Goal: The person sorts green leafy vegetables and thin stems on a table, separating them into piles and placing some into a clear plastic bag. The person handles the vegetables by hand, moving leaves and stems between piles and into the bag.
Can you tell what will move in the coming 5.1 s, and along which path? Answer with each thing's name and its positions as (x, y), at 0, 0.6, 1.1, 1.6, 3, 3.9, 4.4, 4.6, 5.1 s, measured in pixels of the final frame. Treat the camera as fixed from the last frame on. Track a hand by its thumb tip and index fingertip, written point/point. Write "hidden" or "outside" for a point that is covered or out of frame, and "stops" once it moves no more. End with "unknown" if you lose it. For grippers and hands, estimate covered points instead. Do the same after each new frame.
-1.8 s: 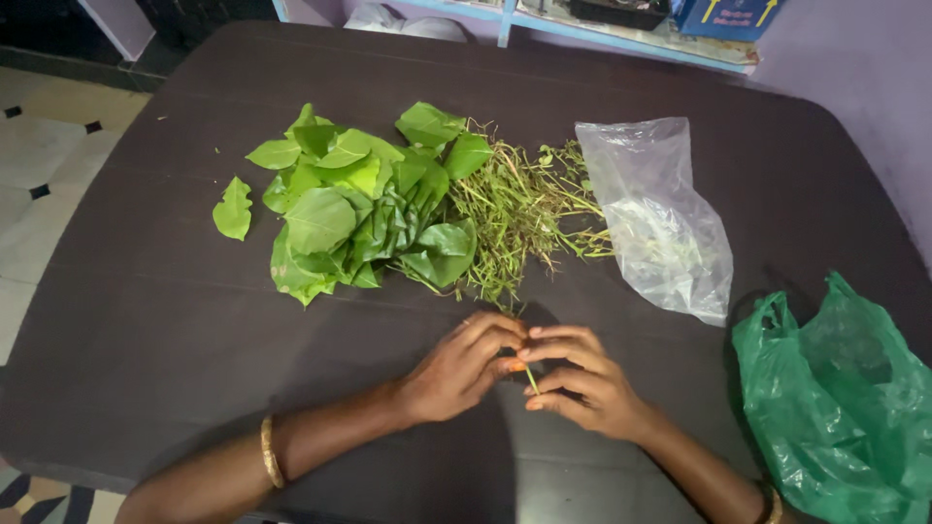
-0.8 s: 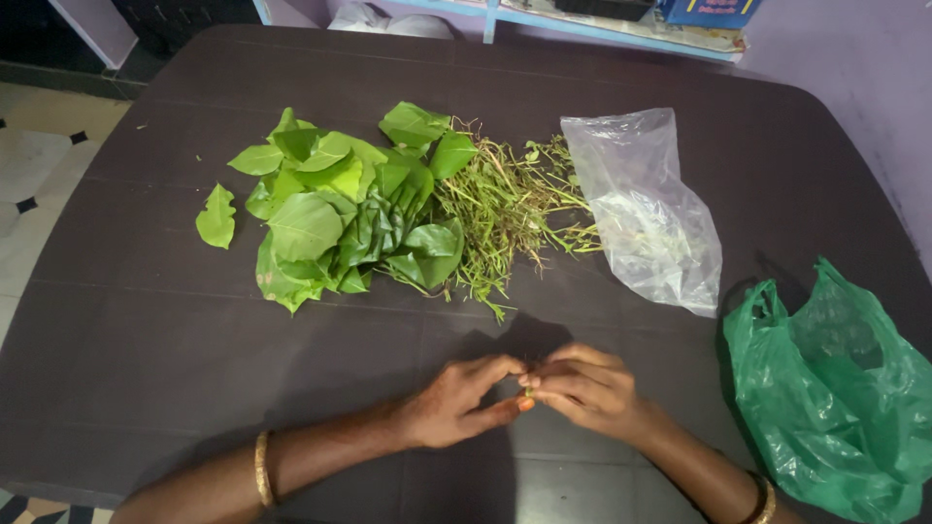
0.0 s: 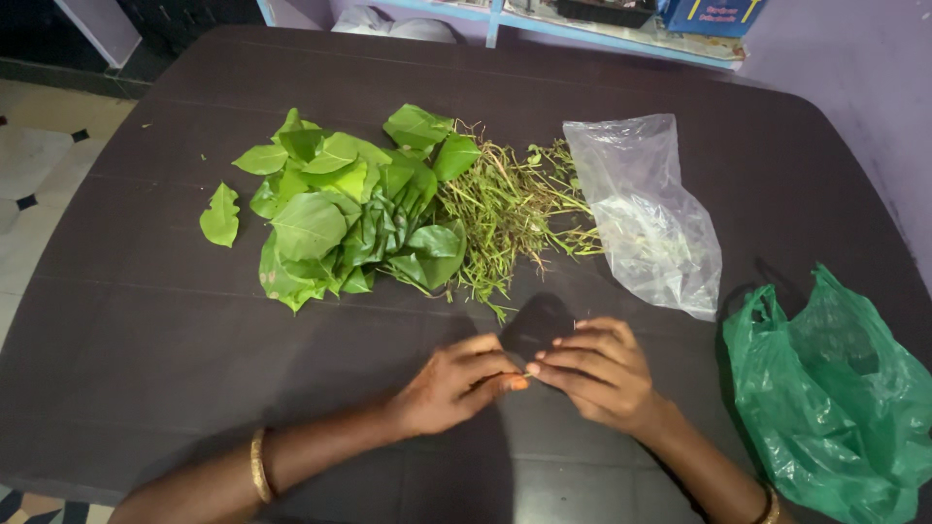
single thin green stem: (527, 374) (520, 360) (518, 357) (521, 358) (523, 384) (525, 413) (532, 389) (534, 374) (531, 352)
left hand: (518, 386)/(522, 371) (499, 370)/(515, 354) (496, 361)/(512, 341) (507, 363)/(513, 346) (510, 375)/(508, 375) (522, 416)/(521, 410) (514, 393)/(529, 386) (513, 384)/(529, 364) (511, 357)/(516, 342)
right hand: (545, 375)/(537, 367) (536, 382)/(534, 371) (534, 388)/(527, 378) (533, 370)/(535, 361) (534, 396)/(530, 380) (528, 418)/(538, 396) (532, 397)/(540, 384) (539, 381)/(543, 356) (547, 362)/(549, 351)

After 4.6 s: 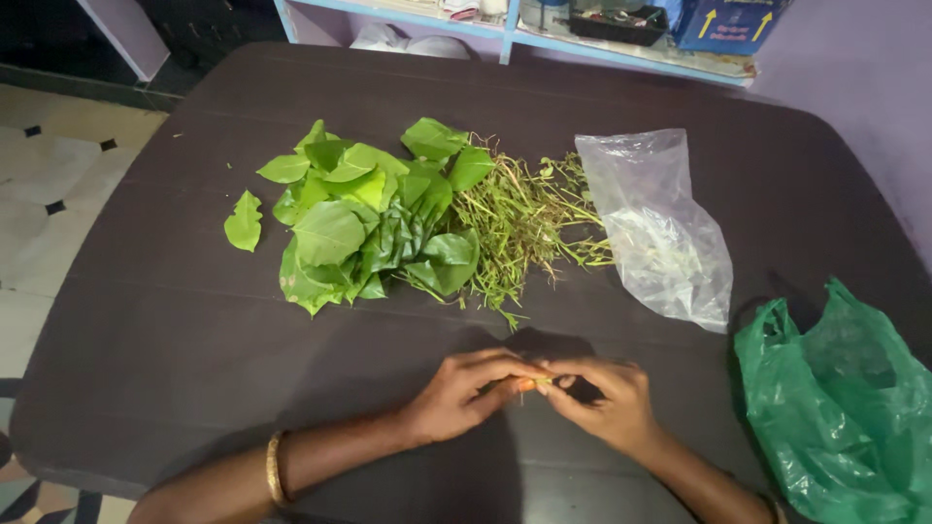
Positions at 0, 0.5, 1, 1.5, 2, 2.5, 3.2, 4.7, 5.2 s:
pile of broad green leaves: (360, 221) (360, 221) (360, 221) (360, 221) (360, 221) (314, 214) (280, 231) (279, 248) (279, 248)
single thin green stem: (540, 381) (538, 359) (524, 358) (536, 346) (553, 307) (615, 344) stops
broad green leaf: (434, 137) (434, 137) (434, 137) (434, 137) (434, 137) (434, 137) (434, 137) (418, 101) (322, 137)
left hand: (520, 389)/(536, 370) (518, 362)/(524, 348) (496, 357)/(515, 347) (508, 366)/(520, 365) (445, 290)/(443, 209) (379, 257)/(386, 188) (331, 293)/(341, 206) (395, 113)/(404, 93) (317, 202)/(315, 115)
right hand: (545, 388)/(550, 362) (554, 369)/(556, 357) (547, 375)/(540, 366) (571, 340)/(565, 335) (582, 310)/(578, 292) (452, 255)/(482, 186) (512, 298)/(509, 248) (524, 302)/(512, 253) (525, 297)/(510, 244)

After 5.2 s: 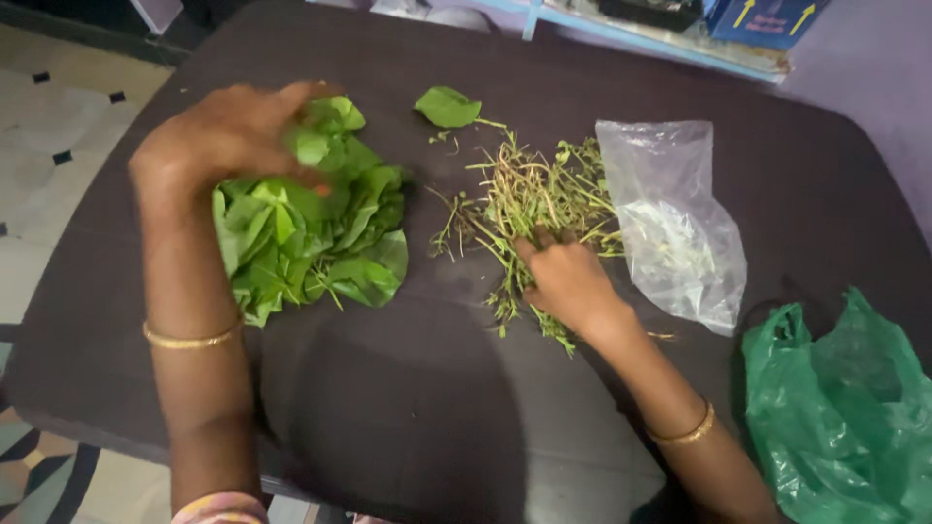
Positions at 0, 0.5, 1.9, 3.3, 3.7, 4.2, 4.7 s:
clear plastic bag: (673, 223) (673, 223) (513, 227) (85, 219) (78, 350) (396, 201) (403, 204)
green plastic bag: (842, 415) (842, 415) (842, 415) hidden (328, 201) (349, 170) (349, 170)
small bunch of thin stems: hidden hidden hidden hidden hidden (633, 261) (754, 220)
left hand: (322, 187)/(323, 95) (429, 125)/(434, 120) (463, 234)/(460, 203) (162, 225)/(148, 200) (290, 310)/(276, 281) (439, 276)/(462, 260) (441, 303)/(455, 292)
right hand: (533, 294)/(520, 238) (524, 293)/(513, 236) (702, 285)/(727, 238) unknown

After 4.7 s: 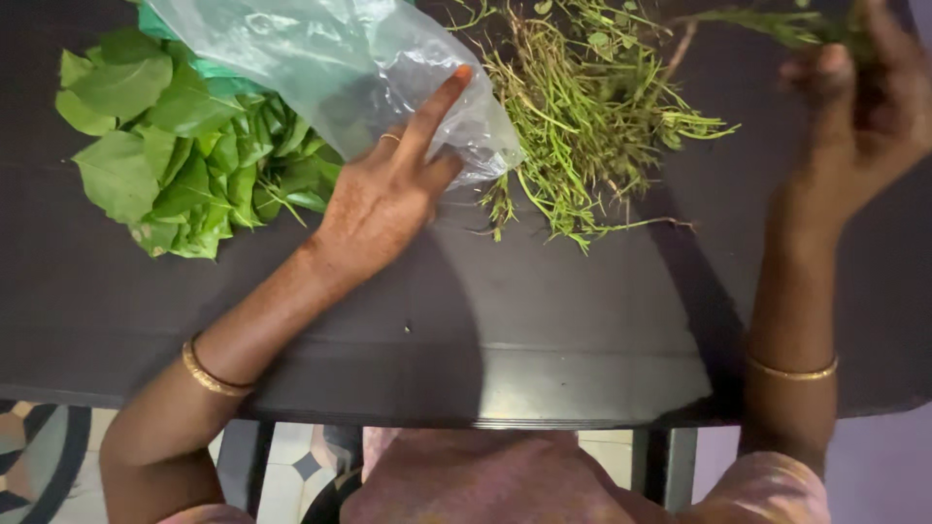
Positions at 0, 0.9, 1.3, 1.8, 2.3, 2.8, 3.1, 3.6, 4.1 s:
clear plastic bag: (364, 80) (348, 86) (349, 81) (346, 76) (363, 93) (362, 93) (334, 88) (439, 100) (403, 76)
small bunch of thin stems: (779, 26) (655, 71) (727, 48) (649, 97) (763, 36) (501, 275) (482, 261) (403, 77) hidden
left hand: (425, 181)/(439, 163) (416, 173)/(428, 162) (410, 174)/(416, 164) (406, 179)/(406, 177) (406, 161)/(416, 152) (381, 132)/(398, 103) (417, 205)/(465, 164) (482, 283)/(551, 281) (350, 130)/(364, 66)
right hand: (824, 53)/(845, 18) (655, 94)/(674, 71) (726, 78)/(729, 53) (657, 120)/(675, 132) (744, 65)/(745, 58) (519, 262)/(479, 252) (476, 193)/(452, 177) (399, 91)/(378, 45) (433, 198)/(418, 185)

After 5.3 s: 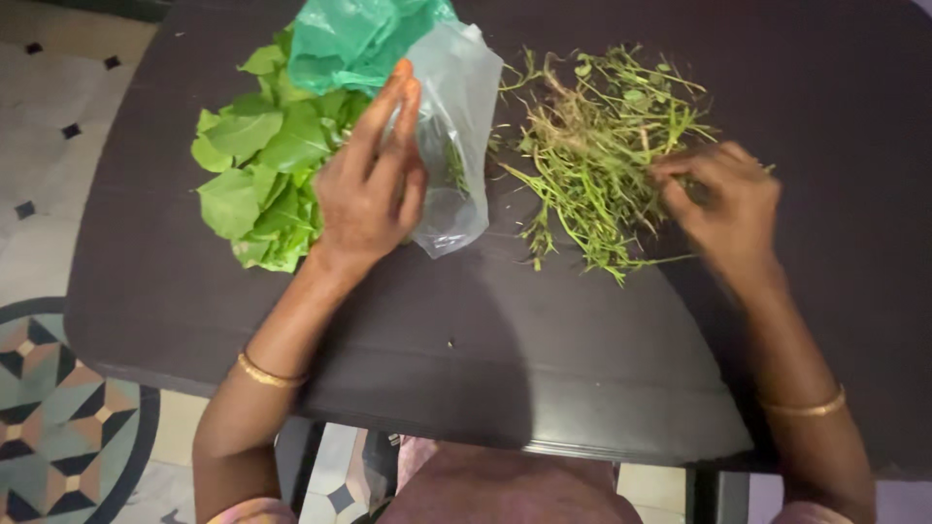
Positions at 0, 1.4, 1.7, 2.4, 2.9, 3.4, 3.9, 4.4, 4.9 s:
clear plastic bag: (451, 138) (444, 140) (440, 136) (458, 161) (454, 166) (469, 177) (471, 156) (487, 172) (473, 175)
small bunch of thin stems: (641, 160) (703, 89) (658, 128) (614, 155) (673, 125) (545, 246) (516, 271) hidden hidden
left hand: (398, 153)/(409, 87) (399, 144)/(403, 84) (393, 142)/(396, 77) (420, 163)/(455, 157) (438, 184)/(477, 148) (473, 208)/(484, 187) (485, 233)/(491, 213) (472, 238)/(484, 228) (418, 187)/(439, 181)
right hand: (669, 172)/(671, 169) (688, 103)/(686, 107) (679, 120)/(681, 115) (633, 165)/(629, 167) (690, 148)/(679, 143) (559, 276)/(526, 231) (506, 225)/(500, 181) (502, 265)/(481, 247) (590, 147)/(595, 137)

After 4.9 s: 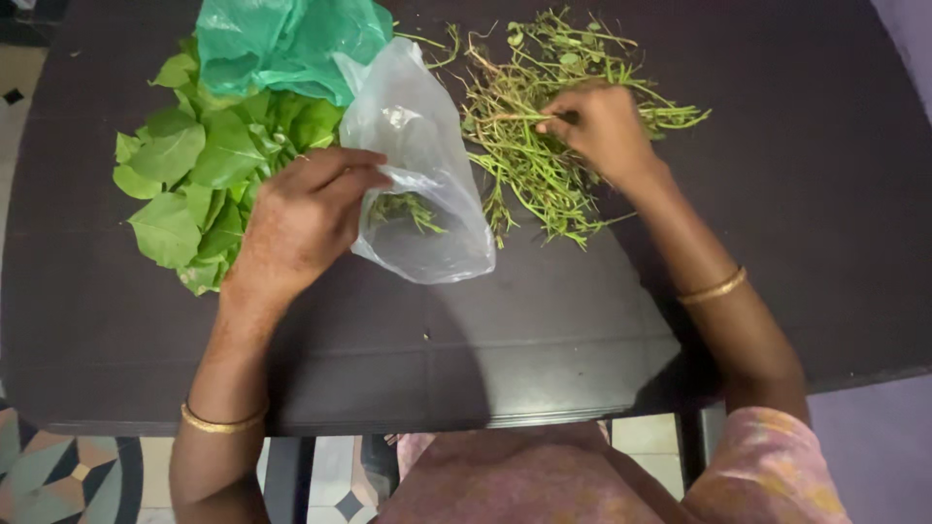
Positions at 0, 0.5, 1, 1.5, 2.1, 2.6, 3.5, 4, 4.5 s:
clear plastic bag: (418, 163) (410, 161) (411, 163) (406, 162) (416, 162) (400, 141) (415, 135) (402, 144) (395, 145)
pile of thin green stems: (558, 124) (558, 124) (558, 124) (558, 124) (558, 124) (558, 124) (558, 124) (555, 127) (577, 122)
small bunch of thin stems: (527, 118) (547, 67) (526, 121) (592, 74) (500, 318) (520, 291) (438, 184) (396, 179) (396, 179)
left hand: (364, 183)/(384, 174) (363, 190)/(382, 180) (370, 204)/(389, 190) (376, 193)/(397, 167) (368, 197)/(407, 139) (424, 225)/(464, 196) (432, 234)/(460, 186) (350, 176)/(372, 107) (339, 182)/(368, 114)
right hand: (537, 120)/(540, 109) (566, 89)/(564, 77) (535, 137)/(539, 116) (621, 61)/(620, 51) (473, 283)/(430, 241) (503, 257)/(467, 225) (439, 247)/(426, 225) (493, 163)/(519, 91) (534, 184)/(538, 131)

